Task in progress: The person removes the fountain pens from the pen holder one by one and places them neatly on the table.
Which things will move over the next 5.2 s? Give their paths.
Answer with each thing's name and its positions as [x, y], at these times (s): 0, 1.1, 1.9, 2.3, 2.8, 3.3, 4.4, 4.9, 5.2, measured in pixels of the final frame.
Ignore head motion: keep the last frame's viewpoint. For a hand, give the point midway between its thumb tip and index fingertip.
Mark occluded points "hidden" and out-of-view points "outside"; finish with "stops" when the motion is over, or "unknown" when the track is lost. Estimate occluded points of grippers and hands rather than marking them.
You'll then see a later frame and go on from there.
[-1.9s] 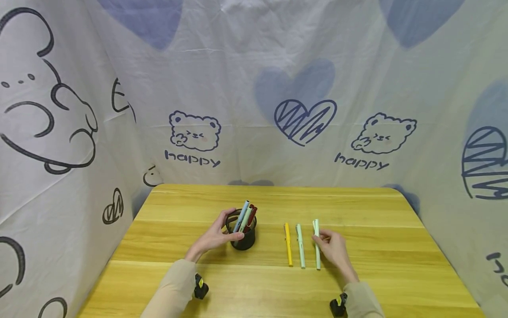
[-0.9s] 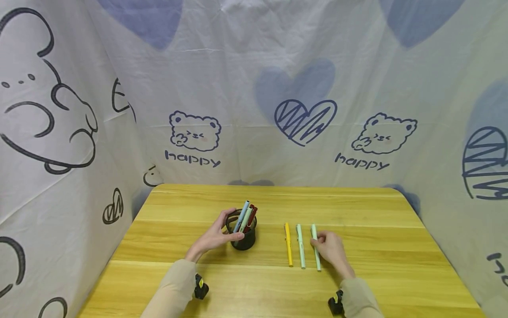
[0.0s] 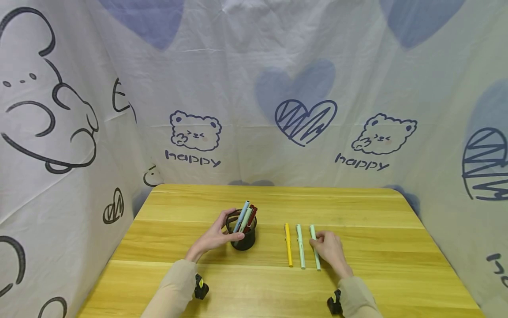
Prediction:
dark red fountain pen: [251, 220] [251, 220] [251, 220] [251, 220] [251, 220] [251, 220] [252, 221] [258, 217] [265, 210]
right hand: [308, 234] [309, 234] [307, 227] [279, 215] [254, 210] [251, 210] [253, 210] [261, 204] [268, 199]

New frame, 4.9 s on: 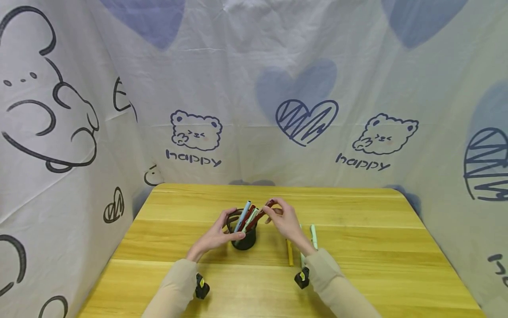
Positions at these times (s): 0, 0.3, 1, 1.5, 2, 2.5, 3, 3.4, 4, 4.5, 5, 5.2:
dark red fountain pen: [259, 216] [266, 210] [279, 211] [291, 214] [303, 219] [314, 225] [321, 233] [325, 238] [330, 247] stops
right hand: [262, 204] [269, 199] [283, 196] [287, 202] [299, 205] [308, 211] [315, 220] [318, 224] [323, 231] [323, 235] stops

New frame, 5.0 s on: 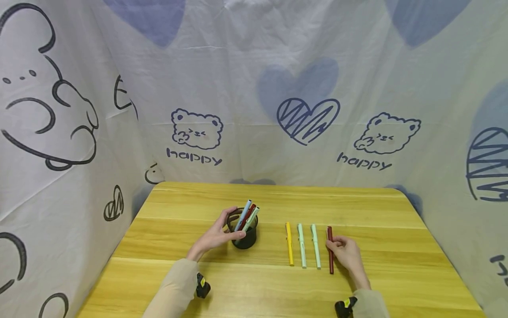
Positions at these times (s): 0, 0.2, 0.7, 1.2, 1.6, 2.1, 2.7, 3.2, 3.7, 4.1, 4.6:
right hand: [323, 237] [323, 237] [322, 238] [322, 238] [323, 237] [323, 236] [323, 236] [324, 236] [302, 218] [258, 209] [253, 211]

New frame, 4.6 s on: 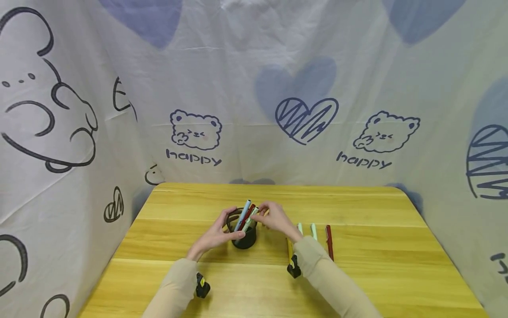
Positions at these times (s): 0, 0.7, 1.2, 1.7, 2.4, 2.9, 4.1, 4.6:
mint green fountain pen: [249, 222] [250, 221] [252, 221] [255, 214] [269, 206] [287, 211] [324, 235] [337, 240]
right hand: [252, 212] [251, 211] [253, 209] [261, 204] [278, 197] [293, 194] [318, 218] [329, 225]

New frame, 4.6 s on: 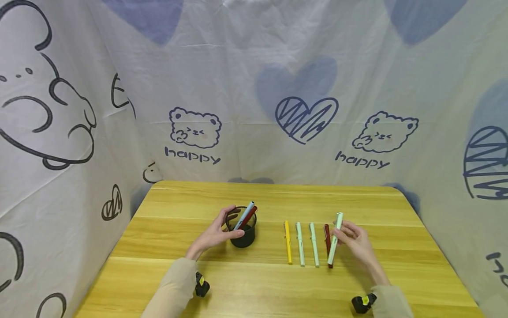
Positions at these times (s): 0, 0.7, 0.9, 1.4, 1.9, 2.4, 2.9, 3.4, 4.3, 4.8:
mint green fountain pen: [335, 238] [343, 244] stops
right hand: [327, 223] [334, 230] stops

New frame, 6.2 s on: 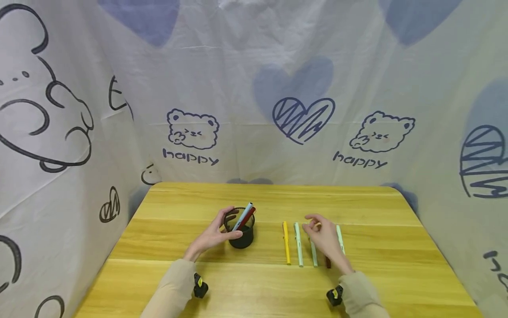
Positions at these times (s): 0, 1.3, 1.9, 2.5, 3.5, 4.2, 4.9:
dark red fountain pen: [245, 221] [245, 220] [247, 221] [254, 216] [270, 207] [286, 209] [311, 216]
right hand: [299, 219] [248, 209] [250, 208] [257, 201] [273, 198] [283, 203] [304, 205]

